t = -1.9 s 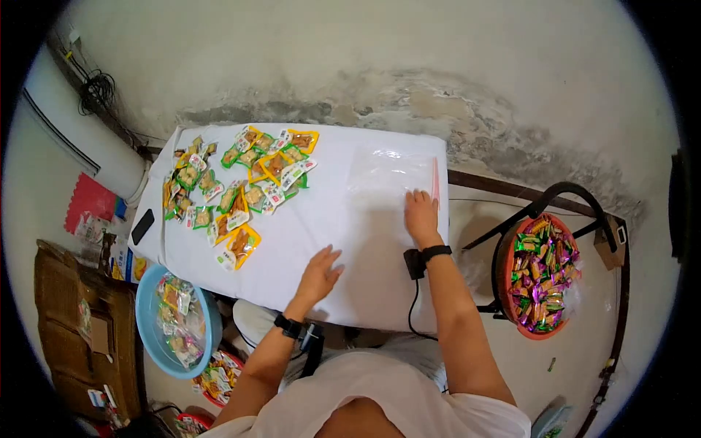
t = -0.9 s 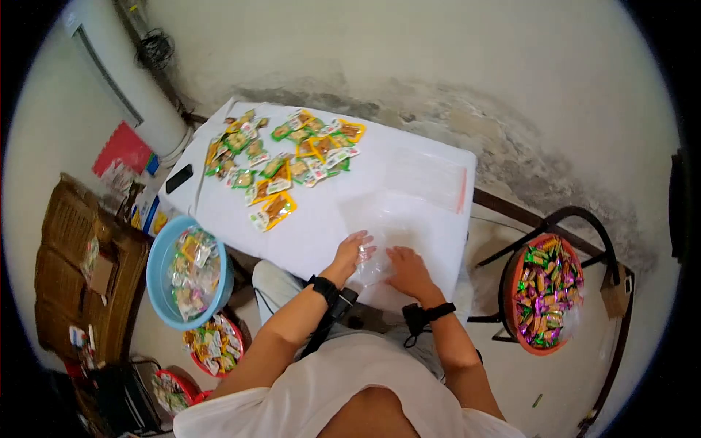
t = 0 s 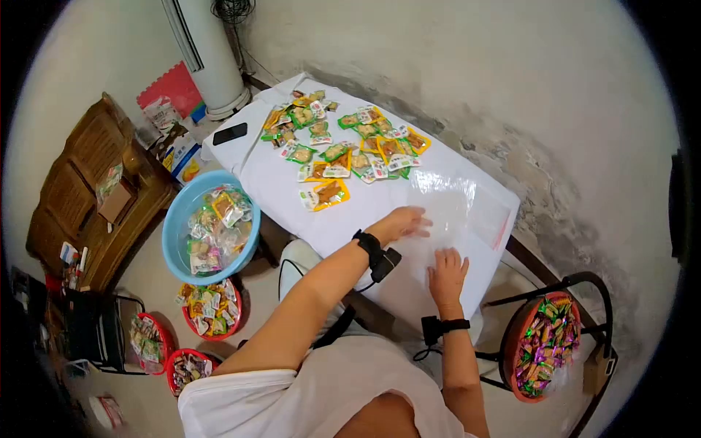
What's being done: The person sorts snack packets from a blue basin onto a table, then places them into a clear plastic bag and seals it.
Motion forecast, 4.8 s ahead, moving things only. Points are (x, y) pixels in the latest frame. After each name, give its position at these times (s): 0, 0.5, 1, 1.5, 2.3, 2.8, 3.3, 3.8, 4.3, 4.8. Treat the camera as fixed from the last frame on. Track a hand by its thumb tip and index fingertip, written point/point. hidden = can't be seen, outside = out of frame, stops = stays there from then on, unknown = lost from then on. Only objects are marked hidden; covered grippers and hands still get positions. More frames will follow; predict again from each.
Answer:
clear zip bag: (438, 215) (439, 232) (438, 230) (433, 215) (410, 217) (408, 217) (409, 217) (419, 214) (423, 216) (415, 224)
yellow snack packet: (307, 101) (307, 101) (307, 101) (307, 101) (307, 101) (307, 101) (307, 101) (312, 107) (319, 154) (347, 236)
bunch of green snack packets: (308, 118) (308, 118) (308, 118) (308, 118) (312, 125) (314, 128) (328, 149) stops
left hand: (419, 216)/(424, 216) (410, 247)/(408, 251) (409, 246)/(405, 249) (402, 240)/(397, 244) (309, 128)/(305, 111) (307, 133)/(309, 117) (318, 151)/(322, 133) (316, 118)/(321, 111) (299, 152)/(306, 150) (330, 228)/(332, 228)
right hand: (432, 266)/(436, 259) (412, 263)/(417, 264) (413, 260)/(414, 261) (429, 240)/(430, 240) (410, 254)/(411, 252) (410, 254)/(410, 252) (409, 254)/(411, 252) (410, 256)/(411, 250) (409, 252)/(410, 248) (401, 253)/(404, 250)

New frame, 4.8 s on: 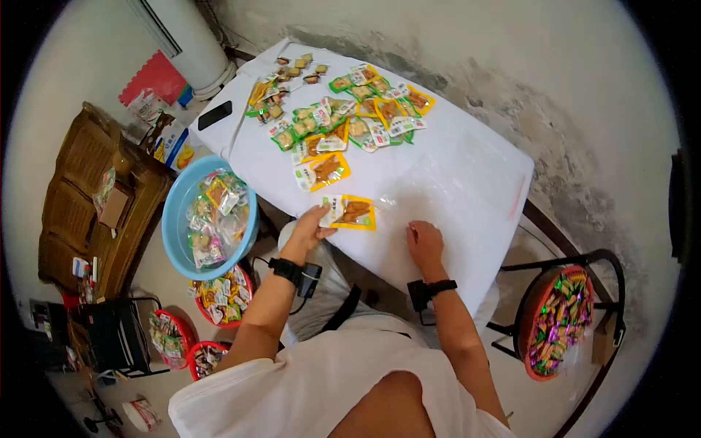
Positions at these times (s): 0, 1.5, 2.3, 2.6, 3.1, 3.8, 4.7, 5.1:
clear zip bag: (422, 195) (424, 222) (451, 224) (456, 233) (442, 230) (448, 228) (457, 234) (458, 236)
yellow snack packet: (348, 212) (416, 230) (453, 228) (460, 241) (458, 242) (463, 239) (472, 246) (475, 247)
green snack packet: (306, 123) (306, 123) (306, 123) (306, 123) (306, 123) (307, 119) (406, 258) (417, 254)
left hand: (329, 206)/(331, 205) (397, 243)/(405, 233) (432, 237)/(440, 232) (430, 251)/(439, 240) (426, 243)/(431, 242) (315, 145)/(314, 134) (390, 270)/(399, 254) (401, 267)/(403, 247)
right hand: (409, 228)/(412, 224) (397, 250)/(397, 245) (416, 251)/(415, 247) (425, 250)/(425, 247) (427, 250)/(427, 247) (435, 254)/(436, 254) (435, 249)/(436, 247) (437, 255)/(439, 251)

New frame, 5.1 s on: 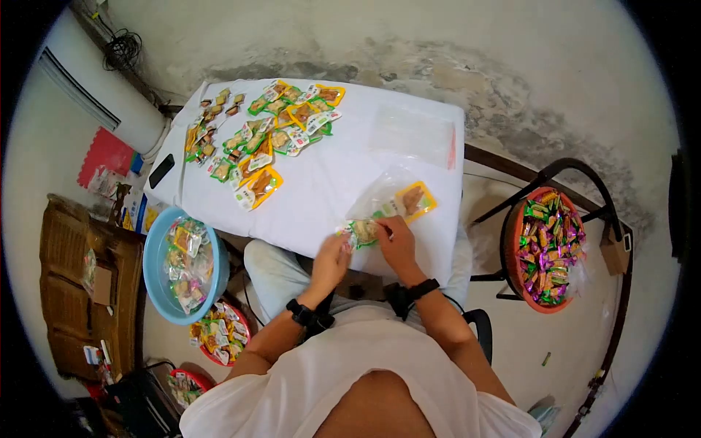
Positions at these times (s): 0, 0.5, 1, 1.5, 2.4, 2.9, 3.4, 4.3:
yellow snack packet: (259, 188) (259, 188) (259, 188) (259, 188) (259, 188) (259, 188) (259, 188) (297, 246)
green snack packet: (361, 231) (366, 230) (368, 229) (376, 229) (393, 204) (389, 190) (387, 190) (393, 189)
left hand: (352, 248)/(347, 229) (350, 244)/(342, 228) (350, 242)/(346, 228) (366, 251)/(360, 229) (381, 213)/(383, 205) (381, 208)/(382, 201) (346, 236)/(350, 226) (279, 255)/(282, 244)
right hand: (379, 224)/(379, 220) (373, 232)/(373, 227) (373, 235)/(373, 230) (370, 236)/(371, 232) (374, 237)/(375, 233) stops

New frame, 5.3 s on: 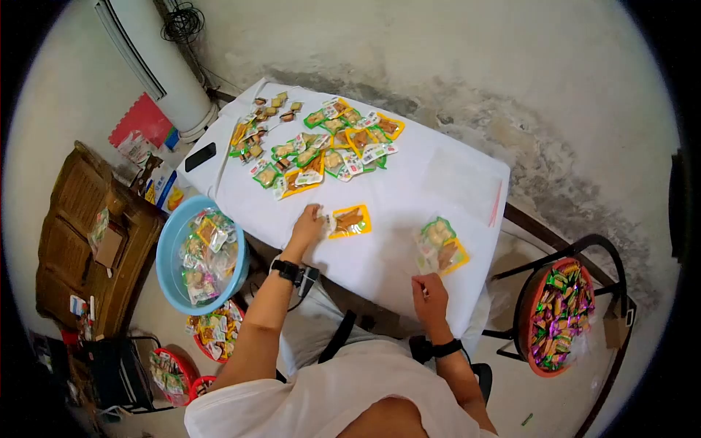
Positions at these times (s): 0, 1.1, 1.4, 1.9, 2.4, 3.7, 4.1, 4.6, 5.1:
green snack packet: hidden (347, 247) (337, 265) (395, 277) (441, 261) (447, 253) (447, 247) (448, 244) (449, 251)
green snack packet: hidden hidden hidden hidden hidden (312, 144) (312, 144) (311, 130) (352, 211)
left hand: (323, 215)/(319, 203) (333, 240)/(325, 227) (321, 259)/(321, 252) (381, 269)/(383, 264) (425, 257)/(427, 249) (317, 173)/(316, 164) (319, 135)/(317, 127) (303, 127)/(306, 115) (332, 214)/(340, 198)
right hand: (415, 281)/(416, 278) (409, 282)/(410, 280) (413, 280)/(414, 277) (416, 281)/(418, 278) (412, 285)/(413, 281) (404, 276)/(404, 274) (409, 268)/(409, 265) (408, 262)/(409, 260) (410, 272)/(409, 270)

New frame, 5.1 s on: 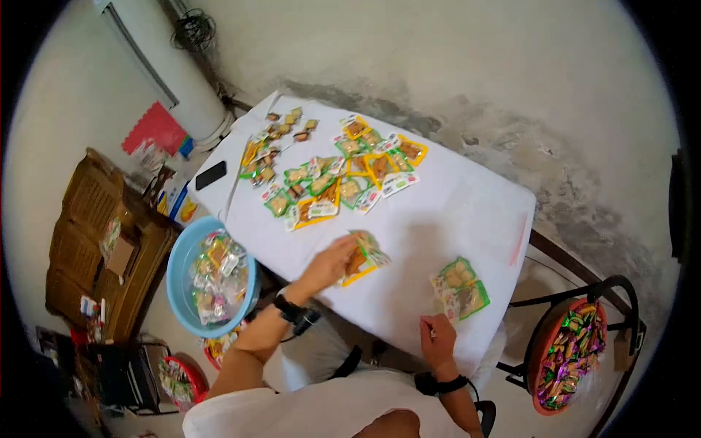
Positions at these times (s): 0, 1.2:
clear zip bag: (449, 291) (445, 307)
green snack packet: (368, 249) (365, 281)
left hand: (345, 256)/(355, 238) (371, 293)/(366, 282)
right hand: (424, 320)/(423, 319) (430, 340)/(431, 338)

